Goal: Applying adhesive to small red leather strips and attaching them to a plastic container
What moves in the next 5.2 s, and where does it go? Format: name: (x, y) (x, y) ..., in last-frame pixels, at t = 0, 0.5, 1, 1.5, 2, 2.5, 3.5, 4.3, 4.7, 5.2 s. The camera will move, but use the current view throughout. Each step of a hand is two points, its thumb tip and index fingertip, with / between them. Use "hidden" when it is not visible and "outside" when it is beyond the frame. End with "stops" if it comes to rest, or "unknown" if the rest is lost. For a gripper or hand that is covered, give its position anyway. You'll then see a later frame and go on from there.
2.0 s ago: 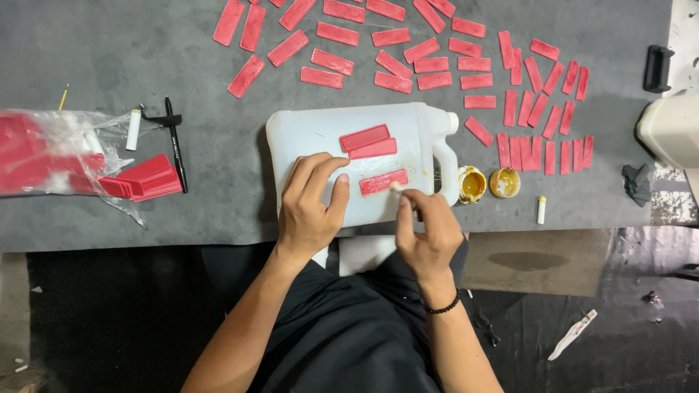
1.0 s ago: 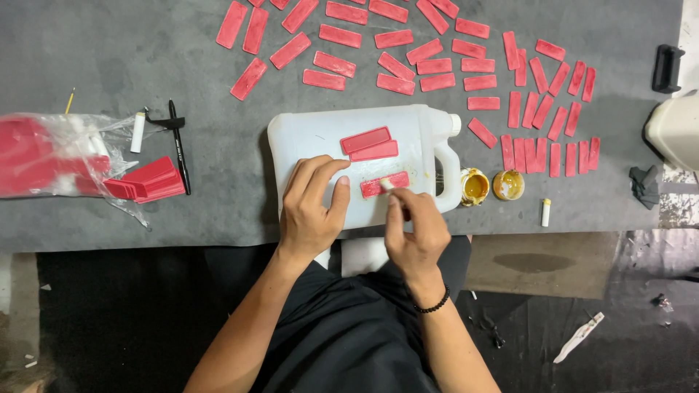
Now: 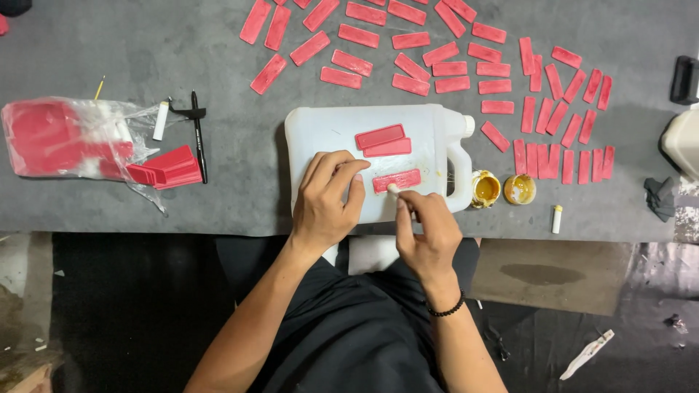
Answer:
white glue applicator stick: (398, 193) (460, 176) (464, 209) (456, 205) (468, 195) (511, 166) (529, 179) (481, 213) (486, 218) (500, 195)
red leather strip: (396, 180) (396, 180) (396, 180) (397, 184) (412, 181) (496, 29) (497, 12) stops
red leather strip: (388, 148) (388, 148) (388, 148) (388, 148) (388, 148) (388, 148) (388, 148) (388, 148) (400, 179) (397, 181)
red leather strip: (380, 136) (380, 136) (380, 136) (380, 136) (380, 136) (380, 136) (380, 136) (373, 130) (385, 157) (384, 159)
left hand: (354, 171)/(367, 165) (367, 190)/(375, 183) (371, 193)/(376, 182) (378, 192)/(380, 191) (396, 182)/(396, 168) (485, 11)/(491, 12) (502, 6)/(499, 7) (373, 128)/(392, 122) (406, 175)/(415, 169) (373, 167)/(387, 161)
right hand: (402, 199)/(399, 196) (472, 179)/(466, 174) (475, 211)/(474, 207) (468, 208)/(467, 201) (480, 199)/(479, 191) (523, 173)/(517, 168) (539, 184)/(533, 179) (492, 218)/(491, 211) (496, 223)/(497, 216) (504, 195)/(504, 191)

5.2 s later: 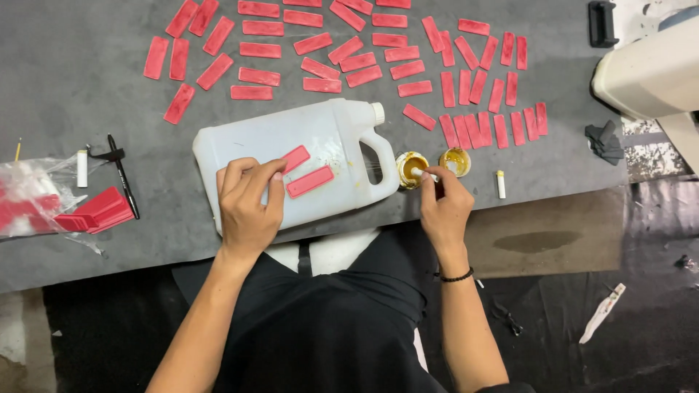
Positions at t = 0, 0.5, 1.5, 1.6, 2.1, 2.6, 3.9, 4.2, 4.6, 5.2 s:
white glue applicator stick: (424, 175) (438, 171) (331, 182) (310, 183) (315, 181) (291, 194) (320, 169) (325, 169) (335, 176) (315, 189)
red leather strip: (288, 163) (288, 166) (278, 157) stops
left hand: (274, 173)/(285, 164) (273, 172)/(283, 165) (252, 165)/(263, 158) (249, 166)/(257, 158) (239, 169)/(246, 159) (236, 171)/(242, 161) stops
right hand: (427, 173)/(426, 170) (444, 172)/(442, 168) (340, 184)/(337, 179) (316, 186)/(312, 180) (324, 183)/(319, 179) (296, 194)/(291, 192) (327, 171)/(322, 169) (332, 174)/(327, 171) (342, 173)/(337, 173) (322, 191)/(318, 191)

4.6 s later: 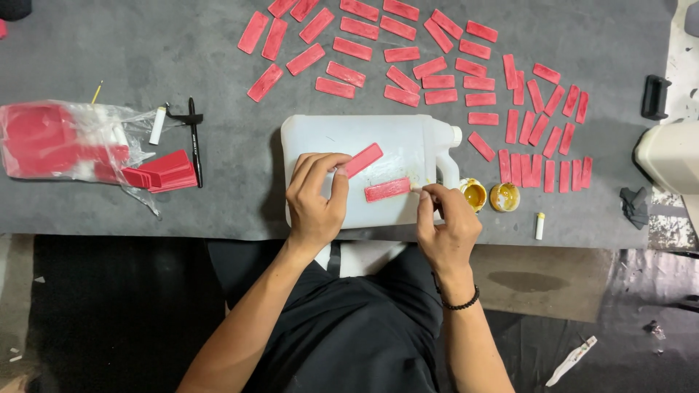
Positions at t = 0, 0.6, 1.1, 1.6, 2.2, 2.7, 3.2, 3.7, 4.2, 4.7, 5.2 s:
white glue applicator stick: (421, 191) (401, 200) (432, 193) (460, 210) (467, 215) (498, 212) (520, 199) (527, 193) (531, 194) (537, 204) (488, 227)
red leather strip: (387, 189) (387, 189) (387, 189) (387, 189) (394, 193) (466, 172) (502, 67) (516, 60) (512, 65) (532, 54) (532, 54)
left hand: (338, 167)/(350, 160) (335, 166)/(346, 160) (320, 165)/(335, 156) (363, 202)/(370, 192) (377, 202)/(382, 200) (456, 161)/(464, 160) (510, 35)/(511, 48) (529, 29)/(527, 45) (519, 32)/(517, 37) (518, 35)/(524, 39) (339, 139)/(344, 143)
right hand: (428, 189)/(423, 189) (408, 204)/(404, 203) (442, 197)/(439, 194) (470, 213)/(470, 210) (476, 216)/(475, 212) (507, 213)/(507, 209) (528, 205)/(527, 201) (535, 198)/(533, 195) (539, 200)/(536, 197) (547, 210)/(546, 206) (500, 233)/(499, 227)

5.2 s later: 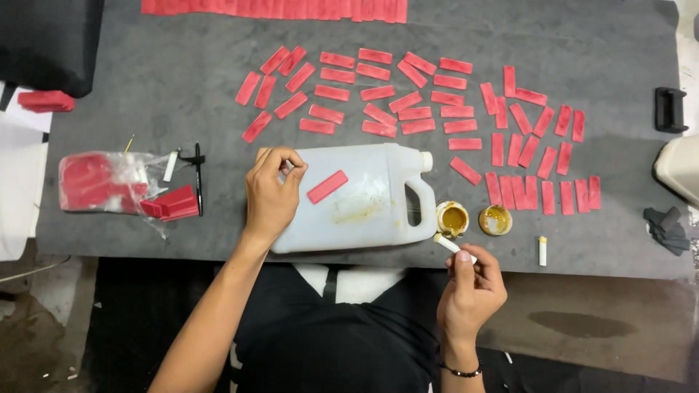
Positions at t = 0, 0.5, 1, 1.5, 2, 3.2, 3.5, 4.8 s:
white glue applicator stick: (453, 248) (436, 263) (456, 255) (465, 219) (475, 231) (344, 211) (340, 211) (339, 209)
red leather strip: (327, 187) (332, 188) (356, 202) stops
left hand: (298, 168)/(300, 170) (325, 197)/(324, 196) (350, 212)/(349, 212) (320, 187)/(328, 180) (295, 176)/(310, 172) (300, 180)/(303, 167) stops
right hand: (464, 253)/(465, 248) (445, 268)/(445, 262) (466, 259)/(468, 254) (467, 217)/(467, 214) (480, 233)/(479, 230) (351, 216)/(348, 209) (343, 217)/(340, 214) (344, 212)/(340, 211)

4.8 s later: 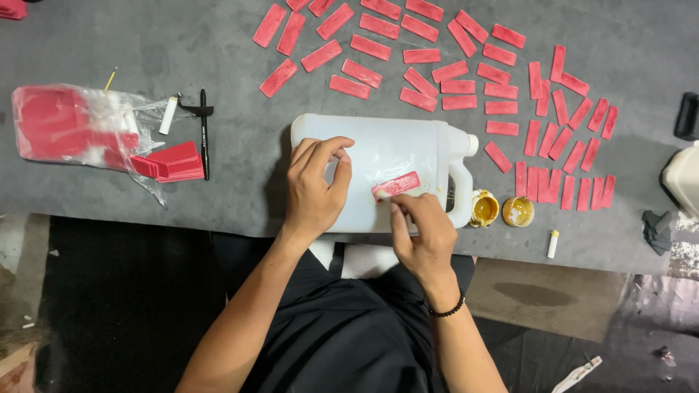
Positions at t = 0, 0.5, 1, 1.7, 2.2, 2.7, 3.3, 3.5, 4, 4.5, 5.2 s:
white glue applicator stick: (388, 198) (382, 206) (419, 180) (419, 183) (413, 193) (421, 186) (413, 178) (415, 176) (424, 188) (417, 186) (378, 193)
right hand: (393, 202)/(389, 200) (387, 213)/(381, 212) (428, 185)/(425, 182) (427, 189)/(423, 188) (418, 198)/(414, 197) (425, 193)/(421, 190) (422, 184)/(417, 182) (425, 184)/(421, 181) (433, 191)/(428, 191) (426, 194)/(421, 191) (383, 198)/(380, 195)

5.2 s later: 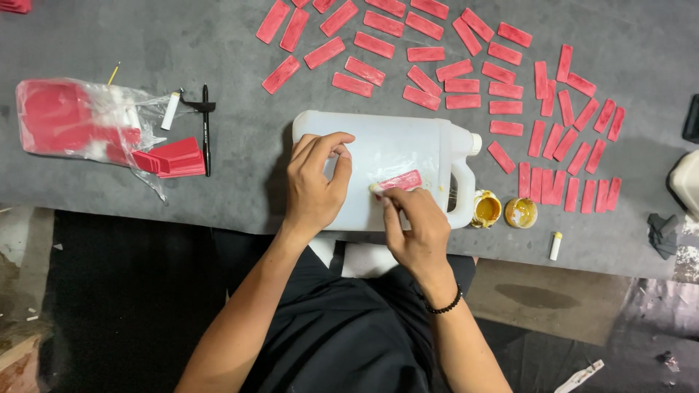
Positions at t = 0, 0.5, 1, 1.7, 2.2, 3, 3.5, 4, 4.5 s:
white glue applicator stick: (379, 191) (420, 179) (428, 187) (462, 225) (450, 217) (501, 220) (547, 202) (538, 204) (540, 212)
red leather strip: (399, 183) (399, 183) (399, 183) (399, 183) (397, 193) (496, 148) (547, 45) (535, 50) (548, 48)
left hand: (343, 153)/(353, 141) (342, 153)/(352, 141) (344, 155)/(353, 143) (377, 213)/(375, 187) (379, 208)/(385, 202) (491, 129)/(506, 129) (563, 11)/(560, 26) (552, 20)/(557, 25) (560, 14)/(566, 19)
right hand: (384, 196)/(380, 193) (430, 184)/(426, 181) (437, 194)/(434, 191) (474, 230)/(470, 225) (462, 221)/(460, 214) (513, 227)/(509, 219) (557, 212)/(554, 206) (550, 213)/(544, 207) (549, 220)/(542, 214)

